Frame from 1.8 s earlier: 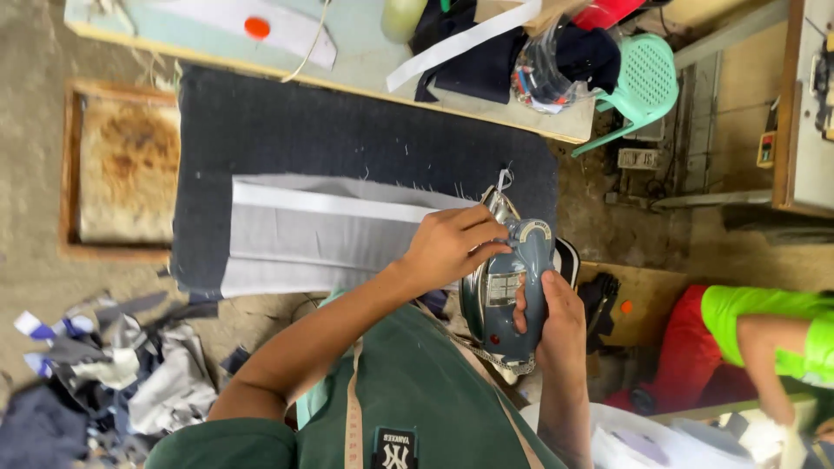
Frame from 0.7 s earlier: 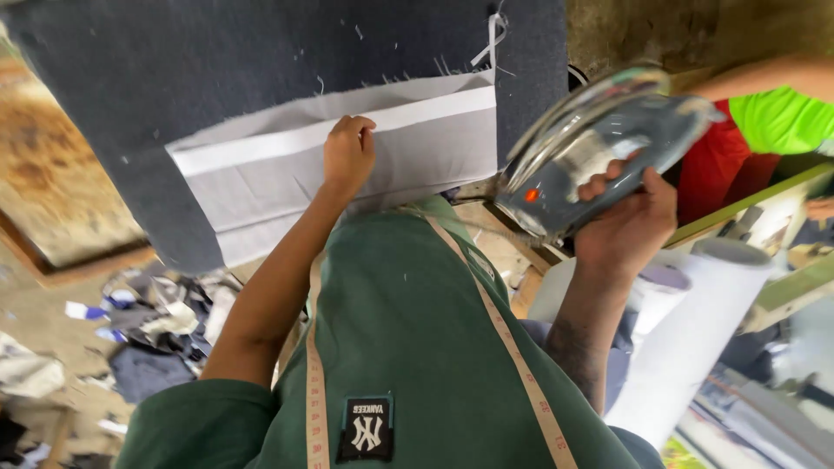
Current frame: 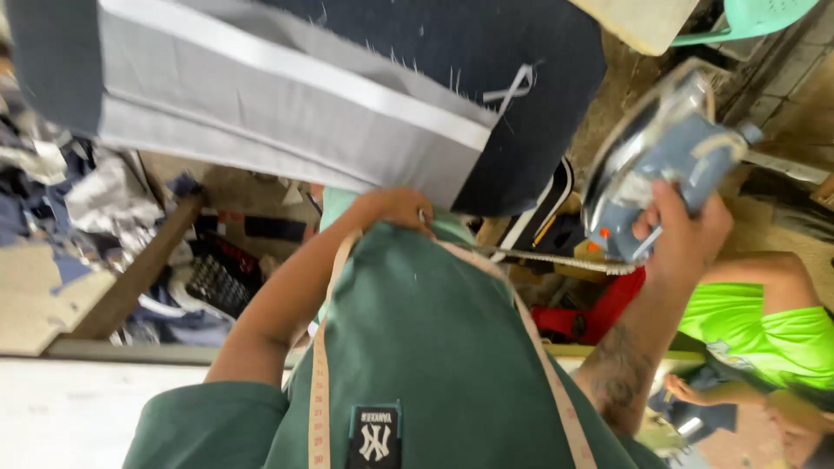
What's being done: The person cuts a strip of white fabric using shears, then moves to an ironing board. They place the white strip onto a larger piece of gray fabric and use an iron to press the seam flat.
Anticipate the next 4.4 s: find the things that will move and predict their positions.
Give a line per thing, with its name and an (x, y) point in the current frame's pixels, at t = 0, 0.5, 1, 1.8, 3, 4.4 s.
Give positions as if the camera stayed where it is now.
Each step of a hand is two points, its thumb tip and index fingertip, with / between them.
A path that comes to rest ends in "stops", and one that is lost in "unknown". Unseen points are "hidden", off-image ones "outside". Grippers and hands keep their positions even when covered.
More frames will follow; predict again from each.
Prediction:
blue and chrome clothes iron: (658, 163) (595, 182) (570, 191) (536, 186) (517, 167) (502, 150)
large gray fabric piece: (287, 104) (322, 138) (328, 141) stops
left hand: (434, 242)/(428, 232) (450, 200)/(452, 191) (461, 134)/(405, 98) (461, 135)/(406, 98) (444, 128)/(405, 98) (376, 81)/(290, 54)
right hand: (657, 188)/(662, 196) (598, 191)/(613, 204) (573, 202)/(587, 218) (538, 199)/(555, 207) (519, 181)/(539, 191) (503, 172)/(518, 180)

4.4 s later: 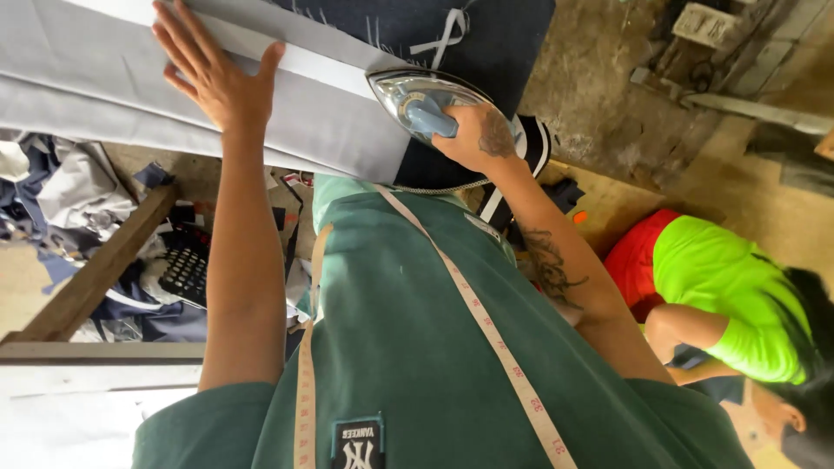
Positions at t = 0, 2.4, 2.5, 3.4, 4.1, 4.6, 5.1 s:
blue and chrome clothes iron: (433, 108) (401, 99) (400, 95) (337, 79) (293, 73) (270, 67) (244, 62)
right hand: (436, 134)/(453, 142) (410, 120)/(436, 123) (412, 120)/(436, 124) (354, 102)/(377, 109) (311, 91)/(330, 98) (288, 85)/(307, 92) (261, 77)/(281, 83)

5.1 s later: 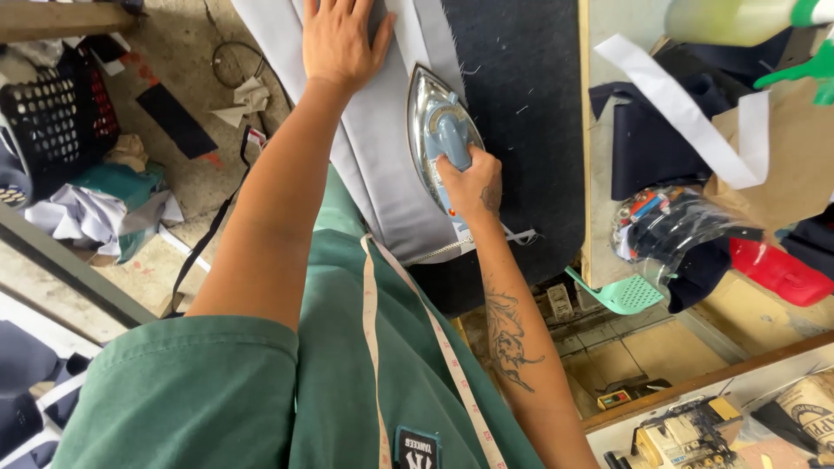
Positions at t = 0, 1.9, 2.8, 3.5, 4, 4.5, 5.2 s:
blue and chrome clothes iron: (443, 139) (529, 316) (512, 383) (519, 376) (524, 367) (509, 361) (496, 338)
large gray fabric piece: (378, 117) (404, 156) (444, 222) stops
long white fabric strip: (409, 36) (433, 126) (447, 155) (463, 179) (466, 189) (481, 204) (483, 197)
left hand: (391, 10)/outside (413, 105)/(418, 79) (474, 208)/(474, 218) (458, 245)/(476, 242) (467, 260)/(488, 250) (447, 257)/(471, 251) (461, 232)/(479, 239)
right hand: (441, 158)/(450, 175) (522, 328)/(528, 342) (507, 391)/(502, 407) (510, 385)/(505, 401) (514, 374)/(510, 387) (499, 373)/(498, 400) (483, 352)/(488, 375)

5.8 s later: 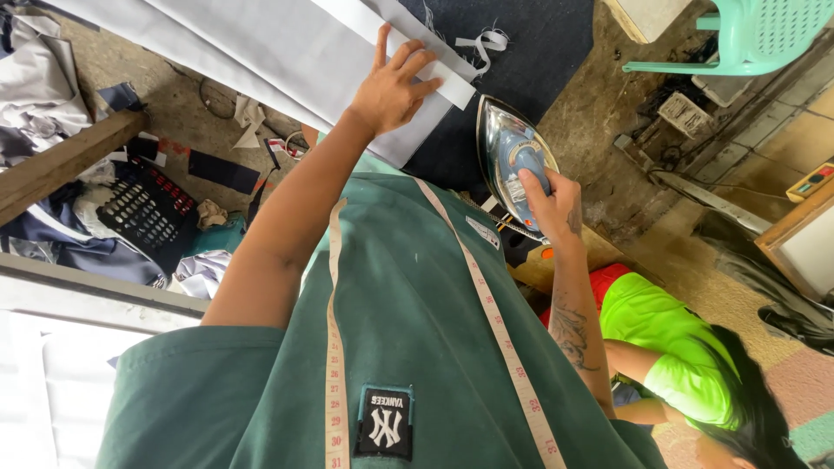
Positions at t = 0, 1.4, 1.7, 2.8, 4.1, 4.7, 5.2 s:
blue and chrome clothes iron: (517, 163) (494, 140) (486, 127) (439, 89) (416, 61) (410, 48) (407, 59)
long white fabric strip: (358, 20) (317, 14) (317, 14) (317, 14) hidden hidden outside
left hand: (424, 93)/(441, 81) (422, 79)/(435, 78) (410, 63)/(418, 57) outside unknown
right hand: (521, 172)/(536, 204) (502, 135)/(520, 170) (492, 122)/(513, 157) (438, 78)/(468, 116) (410, 54)/(440, 98) (403, 44)/(435, 87) (397, 92)/(427, 94)

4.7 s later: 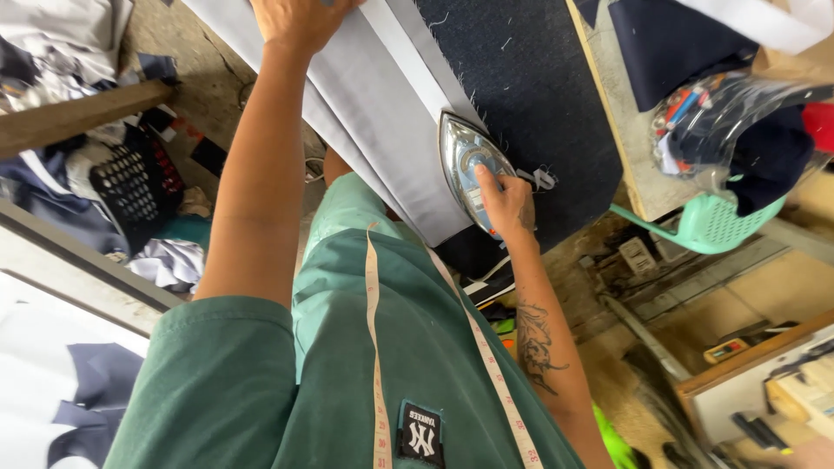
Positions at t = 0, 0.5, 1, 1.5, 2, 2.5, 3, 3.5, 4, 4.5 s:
blue and chrome clothes iron: (477, 172) (474, 181) (467, 190) (453, 163) (444, 154) (412, 110) (414, 111) (446, 162) (437, 146) (410, 110)
long white fabric strip: hidden (409, 39) (407, 47) (383, 6) (374, 1) outside outside (388, 9) outside outside
right hand: (475, 169)/(485, 206) (458, 204)/(480, 212) (460, 206)/(473, 193) (444, 187)/(455, 179) (434, 170)/(442, 173) (403, 131)/(416, 143) (407, 133)/(425, 137) (440, 178)/(463, 183) (427, 163)/(438, 178) (398, 127)/(412, 144)

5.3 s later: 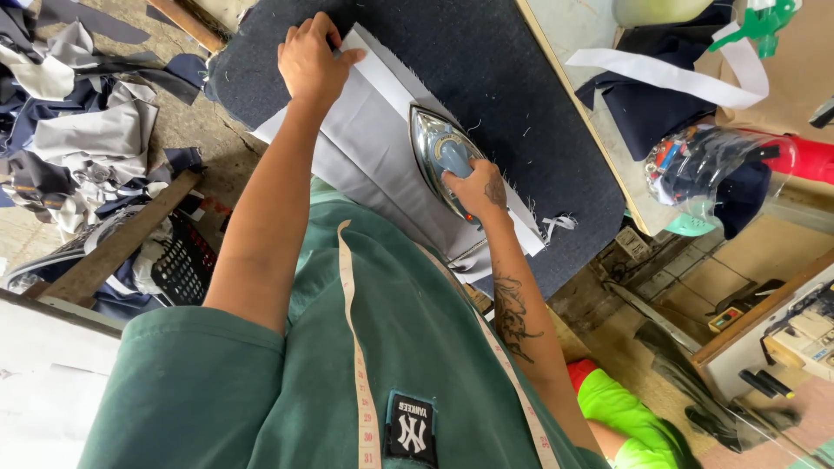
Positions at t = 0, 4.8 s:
blue and chrome clothes iron: (447, 159) (368, 78)
long white fabric strip: (401, 99) (438, 175)
left hand: (361, 52)/(332, 44) (249, 35)/(247, 34)
right hand: (444, 173)/(459, 185) (371, 89)/(382, 104)

